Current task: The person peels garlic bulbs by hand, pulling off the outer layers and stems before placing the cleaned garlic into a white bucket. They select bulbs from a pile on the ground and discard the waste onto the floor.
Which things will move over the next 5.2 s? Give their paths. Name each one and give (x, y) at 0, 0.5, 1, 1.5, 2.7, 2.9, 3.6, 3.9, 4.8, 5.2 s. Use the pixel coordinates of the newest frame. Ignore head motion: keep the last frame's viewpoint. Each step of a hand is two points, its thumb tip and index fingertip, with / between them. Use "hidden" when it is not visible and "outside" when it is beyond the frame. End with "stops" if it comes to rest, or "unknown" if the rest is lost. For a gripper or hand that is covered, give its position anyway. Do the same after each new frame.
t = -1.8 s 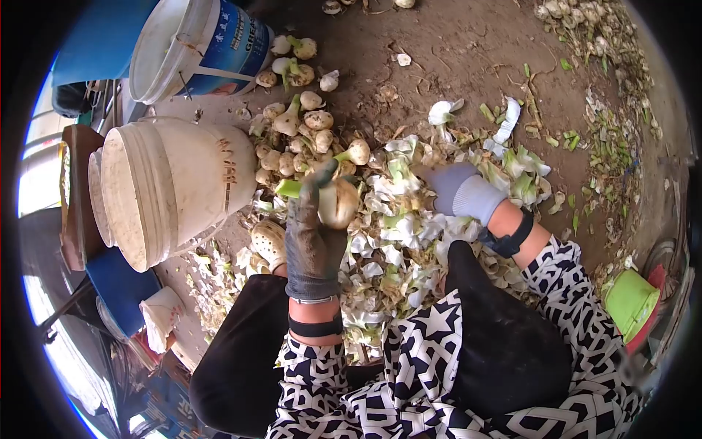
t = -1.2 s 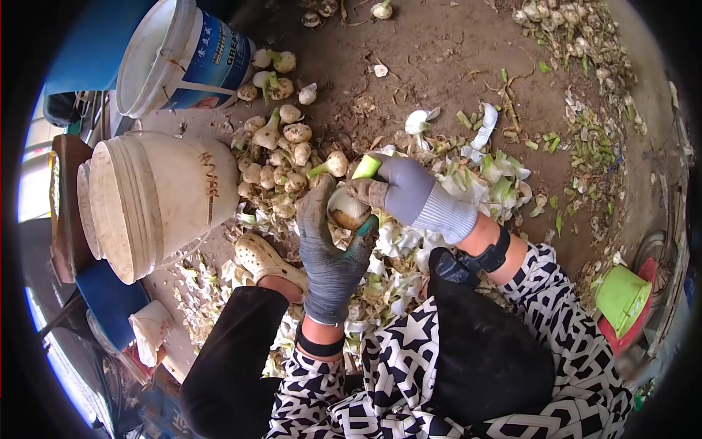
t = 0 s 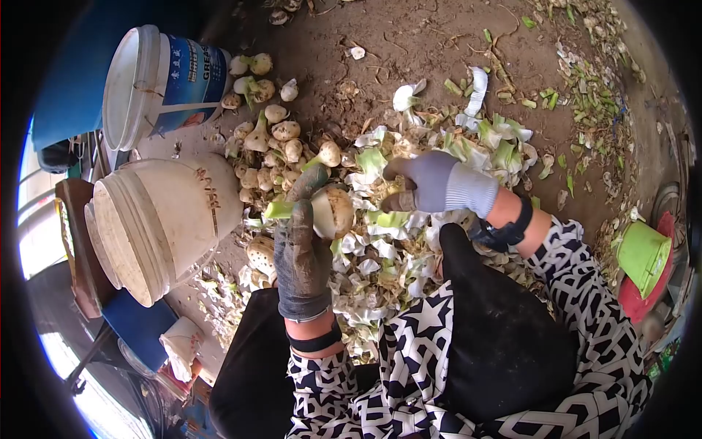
large garlic bulb with green stem: (330, 212) (335, 236) (334, 237) (328, 249) (113, 139) (108, 100) hidden hidden hidden hidden
garlic bulb with green stem: (328, 154) (328, 154) (328, 154) (328, 154) (329, 154) (323, 154) (312, 170) (327, 177) (324, 201) (280, 196)
left hand: (307, 207)/(311, 174) (310, 225)/(327, 197) (344, 226)/(342, 197) (259, 228)/(305, 171) (121, 180)/(144, 138) (196, 169)/(201, 151) (334, 189)/(287, 173) (339, 191)/(293, 172) (332, 204)/(328, 189) (251, 196)/(260, 169)
right hand: (392, 203)/(402, 181) (361, 239)/(353, 235) (360, 236)/(358, 227) (395, 299)/(399, 294) (348, 174)/(337, 164) (334, 158)/(326, 151) (317, 179)/(304, 158) (323, 170)/(331, 161) (358, 190)/(343, 199) (444, 227)/(441, 234)

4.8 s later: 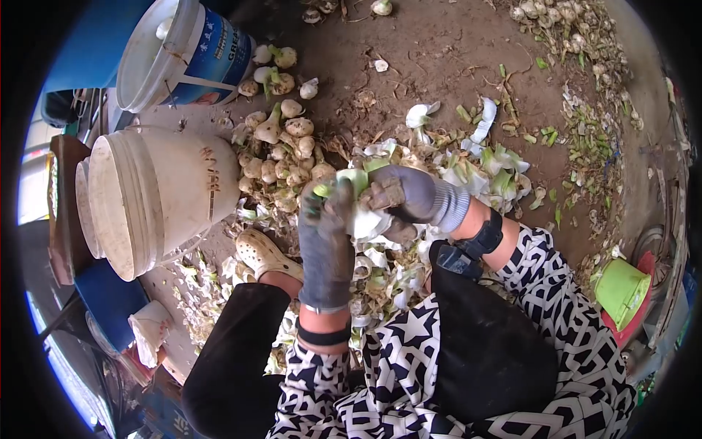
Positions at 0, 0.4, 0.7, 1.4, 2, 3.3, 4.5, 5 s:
garlic bulb with green stem: (338, 198) (290, 186) (309, 185) (307, 185) (108, 80) hidden hidden hidden
round garlic bulb: hidden hidden hidden (318, 169) (320, 173) (330, 192) (272, 198) (119, 223)
left hand: (348, 201)/(346, 186) (268, 179)/(283, 154) (283, 179)/(299, 153) (285, 188)/(302, 174) (104, 127)/(141, 89) (316, 186)/(339, 182) (257, 195)/(267, 172) (171, 234)/(193, 197)
right hand: (379, 190)/(363, 196) (460, 231)/(453, 239) (371, 211)/(375, 197) (328, 193)/(336, 183) (349, 174)/(330, 161) (370, 188)/(363, 190) (505, 270)/(488, 277) (348, 188)/(350, 174)

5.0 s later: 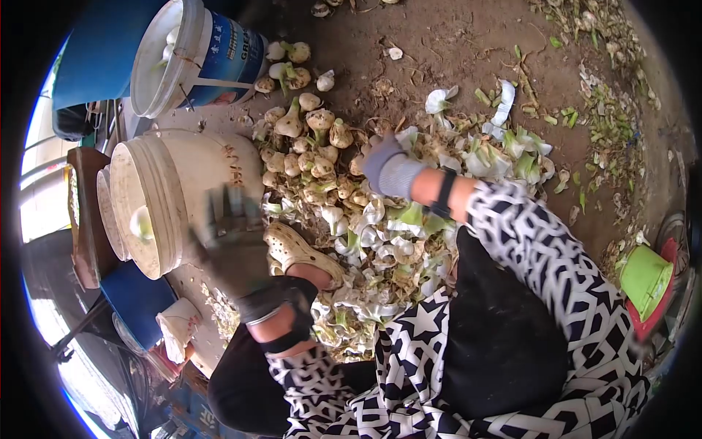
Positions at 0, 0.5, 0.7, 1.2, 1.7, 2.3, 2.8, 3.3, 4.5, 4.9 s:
small garlic bulb with long stem: (359, 165) (369, 168) (376, 165) (383, 166) (399, 189) (398, 185) (406, 186) (403, 187) (389, 180) (394, 181)
left hand: (195, 230)/(215, 193) (386, 184)/(361, 156) (398, 179)/(366, 156) (382, 174)/(375, 163) (382, 171)/(371, 154) (392, 179)/(395, 170) (406, 187)/(396, 175) (405, 191)/(392, 179) (379, 183)/(377, 172) (400, 205)/(382, 161)
right hand: (371, 177)/(372, 163) (409, 141)/(400, 137) (380, 157)/(380, 156) (404, 160)/(411, 162) (416, 160)/(402, 166) (442, 156)/(429, 139) (404, 166)/(393, 164) (407, 158)/(401, 154) (426, 138)/(413, 139) (393, 184)/(396, 164)

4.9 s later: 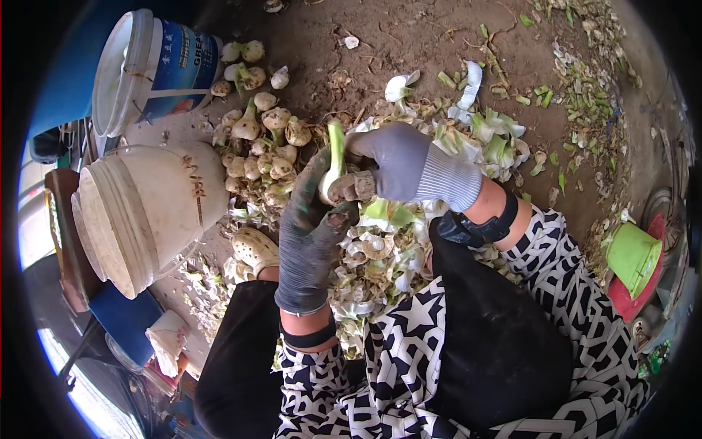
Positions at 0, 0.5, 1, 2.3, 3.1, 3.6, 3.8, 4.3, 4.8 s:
small garlic bulb with long stem: (332, 187) (322, 187) (330, 196) (316, 196) (289, 212) (271, 201) (97, 122) hidden hidden
garlic bulb with short stem: hidden hidden hidden hidden hidden hidden (301, 193) (301, 193) (312, 184)
heap of garlic peels: (455, 137) (455, 137) (455, 137) (455, 137) (455, 137) (455, 137) (455, 137) (400, 153) (463, 143)
left hand: (344, 210)/(328, 161) (310, 202)/(316, 167) (321, 176)/(322, 155) (302, 188)/(317, 165) (262, 190)/(288, 146) (245, 182)/(256, 144) (84, 149)/(116, 95) (303, 216)/(287, 203) (317, 191)/(307, 170)
right hand: (341, 185)/(346, 162) (342, 172)/(336, 177) (350, 202)/(333, 209) (337, 216)/(351, 201) (316, 199)/(295, 190) (348, 229)/(344, 228) (356, 207)/(344, 194) (340, 189)/(330, 182) (444, 148)/(437, 131)

